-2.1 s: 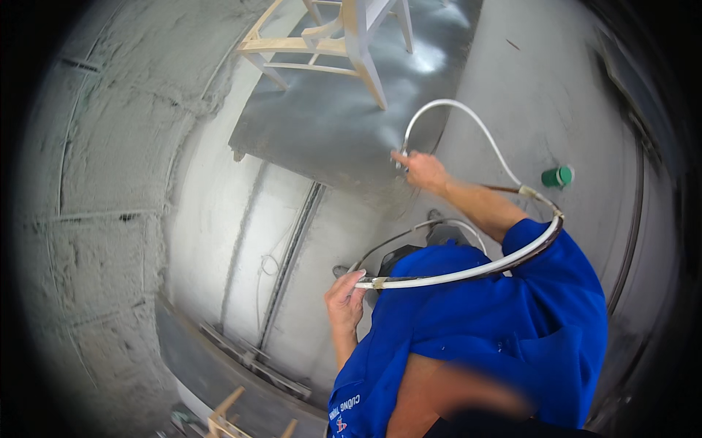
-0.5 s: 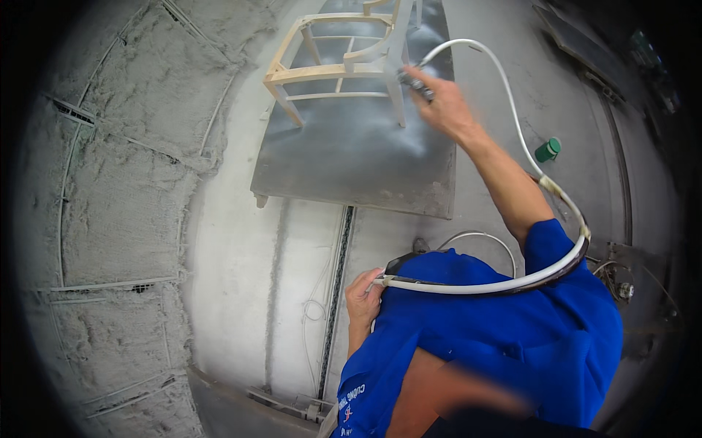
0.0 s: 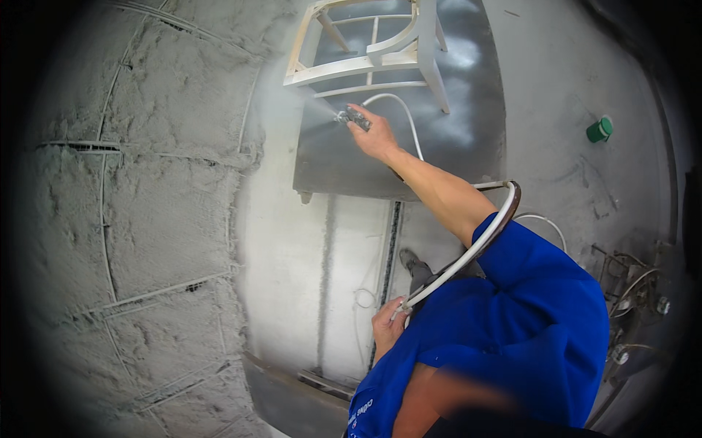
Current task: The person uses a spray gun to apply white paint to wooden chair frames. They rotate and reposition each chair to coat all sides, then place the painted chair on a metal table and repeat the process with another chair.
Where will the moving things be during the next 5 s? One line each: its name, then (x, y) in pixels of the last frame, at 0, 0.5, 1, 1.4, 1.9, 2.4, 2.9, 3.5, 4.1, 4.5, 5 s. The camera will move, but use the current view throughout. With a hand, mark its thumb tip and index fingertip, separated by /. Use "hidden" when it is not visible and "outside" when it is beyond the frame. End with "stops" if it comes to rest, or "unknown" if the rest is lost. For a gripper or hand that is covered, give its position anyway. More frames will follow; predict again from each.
metal spray gun: (353, 117) (366, 157) (453, 177) (496, 186) (563, 165) (580, 102) outside outside outside hidden outside
white and brown spray hose: (483, 241) (407, 264) (461, 329) (498, 310) (472, 224) (544, 183) (651, 99) hidden hidden (632, 41) (626, 65)
wooden cane-back armchair: (371, 44) (371, 44) (371, 44) (371, 44) (374, 38) (366, 76) (402, 34) (397, 12) outside outside outside
left hand: (406, 309)/(403, 297) (345, 319)/(347, 312) (383, 305)/(389, 292) (367, 215)/(369, 209) (298, 66)/(291, 75) (279, 160)/(289, 169) (444, 140)/(453, 139) (473, 49)/(474, 50) (473, 33)/(480, 37) (488, 88)/(489, 93) (476, 73)/(465, 66)
right hand: (350, 125)/(348, 107) (359, 161)/(367, 149) (442, 183)/(454, 162) (493, 191)/(497, 170) (566, 178)/(563, 148) (584, 114)/(575, 91) outside unknown

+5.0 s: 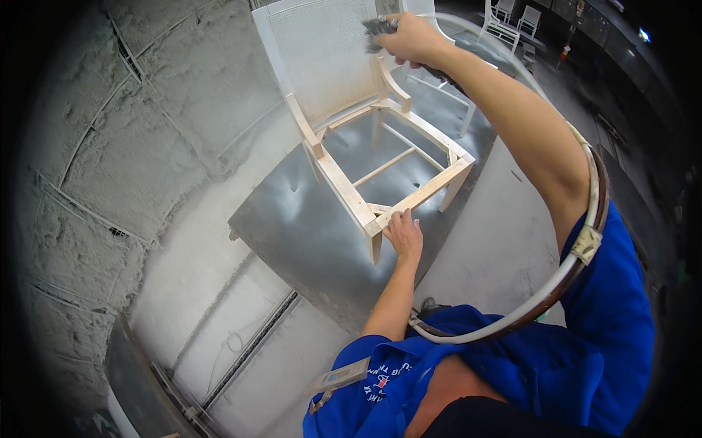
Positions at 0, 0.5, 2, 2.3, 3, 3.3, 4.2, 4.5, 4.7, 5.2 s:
metal spray gun: (382, 31) (405, 68) (470, 24) (508, 111) (377, 165) (369, 169) (382, 128) (424, 169) (407, 167) (420, 179)
white and brown spray hose: (559, 283) (539, 198) (571, 190) (579, 236) (425, 268) (419, 279) (427, 247) (440, 266) (418, 273) (429, 278)
wooden cane-back armchair: (367, 142) (382, 138) (391, 124) (398, 129) (296, 102) (290, 100) (354, 108) (343, 105) (331, 94) (330, 91)
left hand: (417, 223)/(409, 213) (403, 220)/(400, 212) (394, 217)/(397, 212) (385, 201)/(390, 193) (297, 66)/(290, 57) (293, 58)/(285, 51) (342, 105)/(339, 92) (328, 92)/(323, 80) (314, 73)/(309, 63) (312, 70)/(304, 59)
right hand: (376, 41)/(379, 39) (402, 81)/(398, 72) (466, 33)/(452, 17) (509, 118)/(499, 100) (379, 162)/(378, 159) (369, 169)/(369, 166) (380, 134)/(381, 123) (418, 167)/(425, 160) (405, 164)/(407, 161) (414, 176)/(421, 171)

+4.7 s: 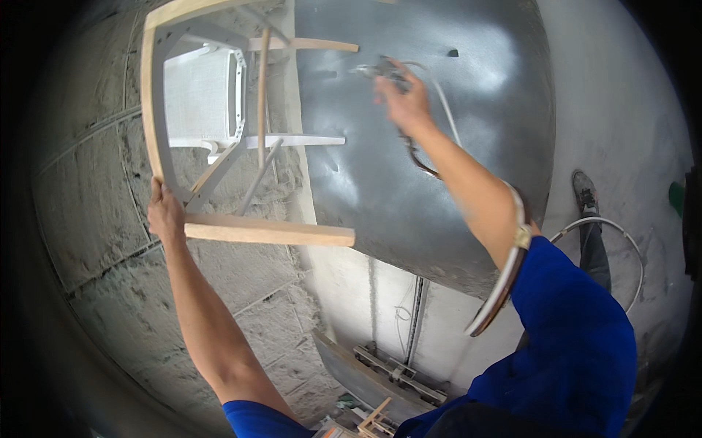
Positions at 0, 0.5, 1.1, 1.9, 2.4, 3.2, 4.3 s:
metal spray gun: (386, 74) (424, 74) (436, 194) hidden hidden outside (591, 61)
white and brown spray hose: (510, 272) (525, 288) (618, 363) hidden hidden outside hidden
wooden cane-back armchair: (219, 115) (217, 110) (219, 86) (260, 50) stops
left hand: (163, 185)/(154, 178) (161, 181)/(153, 176) (196, 185)/(195, 175) (551, 151)/(582, 114) unknown
right hand: (375, 80)/(378, 62) (407, 82)/(413, 58) (437, 217)/(423, 156) unknown

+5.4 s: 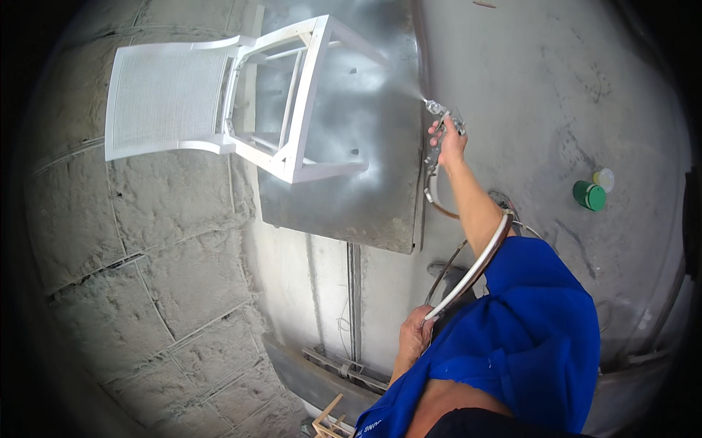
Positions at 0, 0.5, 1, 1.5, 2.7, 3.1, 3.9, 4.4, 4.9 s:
metal spray gun: (445, 118) (450, 195) (387, 236) (343, 236) (165, 168) (81, 182) (214, 145) (234, 41) (241, 43)
white and brown spray hose: (480, 263) (458, 346) (447, 347) (356, 367) (258, 305) (223, 297) (420, 430) (449, 281) (366, 170)
left hand: (432, 316)/(431, 310) (391, 338)/(390, 333) (367, 336)/(363, 332) (328, 325)/(324, 322) (280, 332)/(273, 326) (291, 315)/(291, 309) (372, 298)/(370, 295) (357, 274)/(354, 265) (355, 269)/(350, 259)
right hand: (445, 117)/(440, 116) (443, 197)/(446, 197) (398, 249)/(377, 231) (344, 237)/(331, 222) (160, 174)/(164, 165) (83, 189)/(78, 181) (216, 146)/(211, 151) (241, 52)/(240, 40) (247, 42)/(237, 43)

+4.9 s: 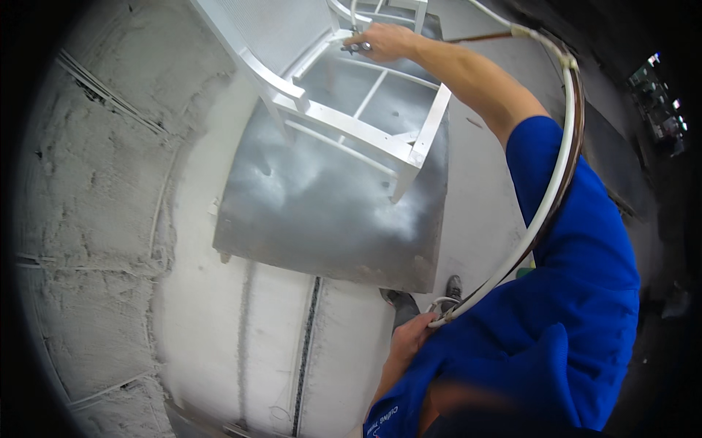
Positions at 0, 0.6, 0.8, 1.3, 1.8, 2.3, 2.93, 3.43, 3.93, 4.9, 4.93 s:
metal spray gun: (356, 46) (386, 51) (340, 42) (443, 23) (556, 34) (446, 2) (429, 36) (422, 7) (459, 17) (520, 202) (521, 201)
white and brown spray hose: (543, 214) (621, 237) (599, 244) (632, 333) (633, 312) (601, 134) (554, 123) (555, 129) (576, 140) (569, 294) (568, 294)
left hand: (433, 327)/(434, 315) (460, 311)/(468, 301) (456, 319)/(464, 308) (468, 328)/(477, 320) (479, 305)/(485, 295) (520, 208)/(519, 201) (521, 201)/(518, 192) (525, 212)/(523, 202) (526, 216)/(525, 208) (513, 310)/(514, 302) (510, 314)/(512, 305)
right hand: (367, 50)/(349, 43) (391, 56)/(370, 51) (344, 42)/(334, 42) outside (552, 40)/(539, 25) (451, 5)/outside (437, 43)/(432, 47) (427, 14)/(412, 9) (466, 25)/(453, 22) (523, 204)/(512, 189) (524, 207)/(513, 192)

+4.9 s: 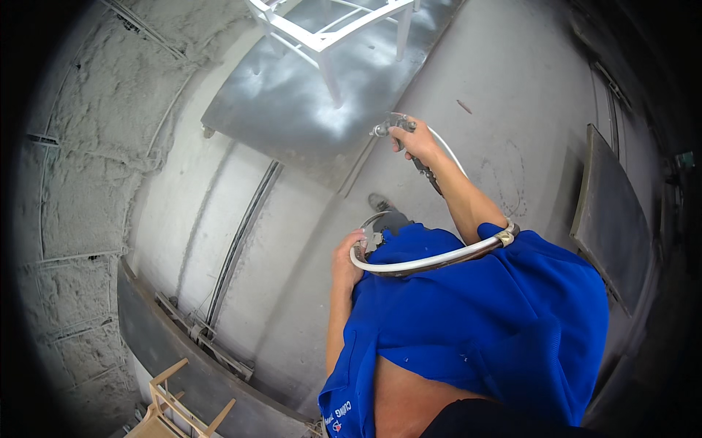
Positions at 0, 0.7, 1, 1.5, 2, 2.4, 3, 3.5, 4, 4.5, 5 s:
metal spray gun: (395, 127) (268, 202) (276, 274) (267, 374) (242, 370) (249, 371) (262, 357) (264, 346) (267, 334) (271, 348) (279, 355)
white and brown spray hose: (450, 258) (400, 204) (372, 233) (274, 322) (195, 359) (189, 385) (197, 369) (181, 332) (193, 339) (203, 358) (207, 367)
wooden cane-back armchair: (175, 418) (175, 418) (175, 418) (175, 418) (175, 418) (175, 418) (205, 416) (181, 390) stops
gray metal turntable top: (186, 372) (186, 372) (186, 372) (186, 372) (186, 372) (247, 387) (252, 400) (245, 387) (253, 406) stops
left hand: (365, 246)/(366, 235) outside outside outside (303, 383)/(306, 384) (314, 397)/(320, 387) (317, 367)/(327, 366) (299, 324)/(315, 318) (340, 392)/(344, 376) (310, 367)/(314, 375) (337, 399)/(339, 385)
right hand: (392, 131)/(391, 119) (279, 205)/(263, 209) (285, 276)/(270, 286) (273, 368)/(267, 381) (241, 365)/(243, 377) (246, 368)/(254, 373) (253, 353)/(266, 361) (248, 325)/(256, 343) (264, 332)/(269, 336) (266, 345)/(275, 352) (275, 356)/(280, 357)

